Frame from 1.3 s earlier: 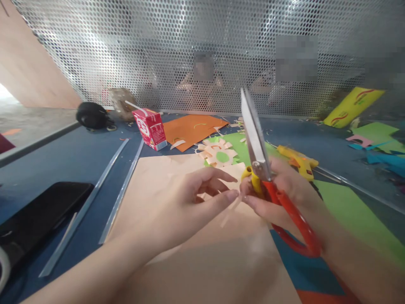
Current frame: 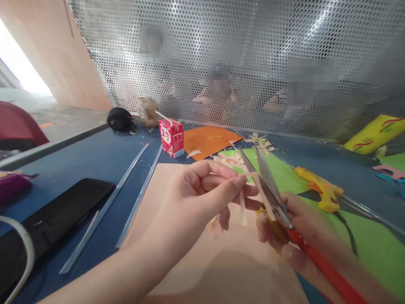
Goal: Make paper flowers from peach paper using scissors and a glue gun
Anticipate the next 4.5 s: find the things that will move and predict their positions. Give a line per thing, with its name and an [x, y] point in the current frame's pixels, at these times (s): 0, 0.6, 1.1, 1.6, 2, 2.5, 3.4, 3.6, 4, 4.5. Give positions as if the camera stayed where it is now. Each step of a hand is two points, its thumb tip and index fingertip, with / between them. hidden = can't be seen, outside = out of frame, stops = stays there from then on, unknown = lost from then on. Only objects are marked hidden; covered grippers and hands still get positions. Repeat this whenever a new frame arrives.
narrow peach paper strip: [252, 182] [248, 181] [249, 181] [249, 181] [248, 180] [249, 180] [242, 178] [239, 180] [236, 174] [233, 168]
left hand: [242, 177]/[237, 189] [242, 174]/[241, 185] [244, 177]/[240, 189] [243, 177]/[239, 188] [244, 176]/[241, 187] [238, 173]/[236, 183] [235, 170]/[234, 178] [235, 168]/[230, 176] [244, 167]/[235, 177] [239, 174]/[243, 189]
right hand: [285, 242]/[270, 224] [271, 243]/[263, 215] [265, 244]/[264, 218] [263, 241]/[265, 220] [262, 240]/[269, 222] [260, 241]/[270, 224] [262, 237]/[270, 227] [259, 238]/[271, 229] [261, 227]/[273, 228] [261, 232]/[274, 224]

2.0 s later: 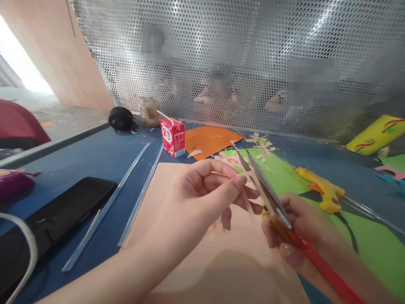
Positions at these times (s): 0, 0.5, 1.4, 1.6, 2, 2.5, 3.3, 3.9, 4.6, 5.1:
narrow peach paper strip: [251, 180] [251, 180] [244, 178] [241, 180] [238, 174] [235, 167] [239, 168] [234, 167] [235, 167] [234, 187]
left hand: [246, 176]/[243, 187] [241, 173]/[238, 182] [237, 169]/[236, 178] [237, 167]/[233, 176] [246, 166]/[237, 176] [241, 173]/[245, 188] [248, 180]/[248, 197] [240, 174]/[244, 190] [242, 175]/[242, 190] [234, 166]/[233, 180]
right hand: [264, 239]/[270, 221] [262, 240]/[271, 223] [264, 237]/[271, 227] [261, 237]/[272, 228] [263, 227]/[274, 228] [263, 232]/[275, 224] stops

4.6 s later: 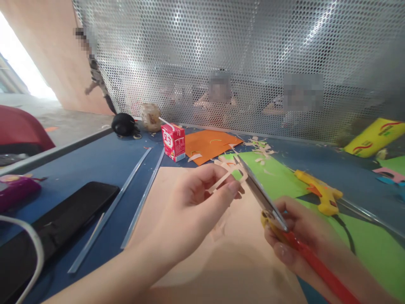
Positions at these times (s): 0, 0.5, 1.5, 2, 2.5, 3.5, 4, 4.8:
red and yellow scissors: [283, 229] [280, 229] [273, 210] [277, 213] [278, 212] [275, 209] [275, 208] [281, 210]
narrow peach paper strip: [232, 172] [231, 191] hidden hidden hidden hidden hidden hidden
left hand: [238, 180]/[238, 193] [231, 171]/[230, 184] [214, 234]/[225, 239] [226, 240]/[242, 241] [225, 234]/[238, 227] [217, 234]/[237, 212] [222, 229]/[224, 201] [234, 207]/[231, 190]
right hand: [261, 233]/[272, 229] [260, 235]/[271, 228] [254, 222]/[274, 216] [255, 217]/[278, 216] [257, 215]/[278, 214] [258, 212]/[273, 210] [258, 212]/[276, 210] [260, 212]/[277, 209]

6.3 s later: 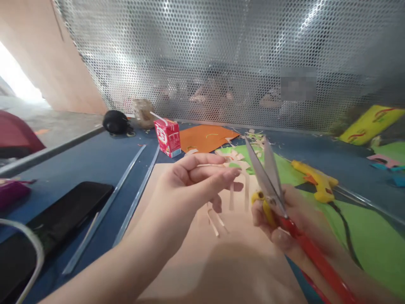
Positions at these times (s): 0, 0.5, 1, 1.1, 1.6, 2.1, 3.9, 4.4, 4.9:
red and yellow scissors: [283, 218] [280, 221] [279, 226] stops
left hand: [235, 171]/[228, 165] [229, 168]/[219, 156] [229, 166]/[218, 162] [230, 169]/[220, 167] [234, 174]/[223, 168] [228, 168]/[217, 167] [227, 167]/[224, 169] stops
right hand: [262, 225]/[264, 200] [252, 228]/[259, 211] [257, 217]/[260, 214] [254, 225]/[262, 214] [256, 226]/[264, 216] [256, 236]/[262, 216] [254, 234]/[263, 213] [259, 225]/[264, 221] [254, 232]/[261, 219]

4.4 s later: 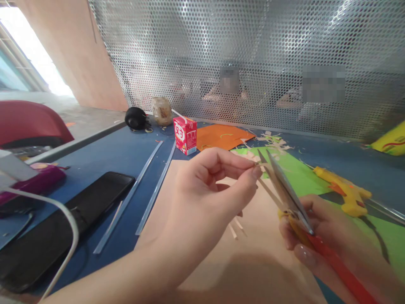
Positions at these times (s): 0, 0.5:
right hand: [283, 230]/[287, 227] [279, 237]/[285, 224]

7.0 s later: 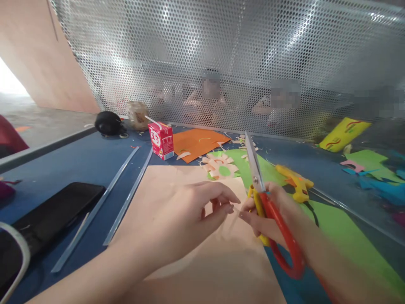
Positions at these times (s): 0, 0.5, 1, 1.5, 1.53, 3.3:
red and yellow scissors: [263, 197] [243, 205] [243, 199] [244, 210] [245, 212] [264, 226]
narrow peach paper strip: [237, 212] [227, 222] [228, 217] [228, 211] [229, 212] [218, 183]
left hand: [222, 208]/[235, 207] [217, 207]/[229, 199] [217, 206]/[222, 206] [223, 212]/[235, 191] [224, 212]/[236, 190] [230, 190]/[211, 179]
right hand: [238, 208]/[256, 195] [240, 207]/[246, 186] [241, 207]/[252, 170] [234, 214]/[234, 180] [234, 215]/[234, 179] [242, 239]/[240, 206]

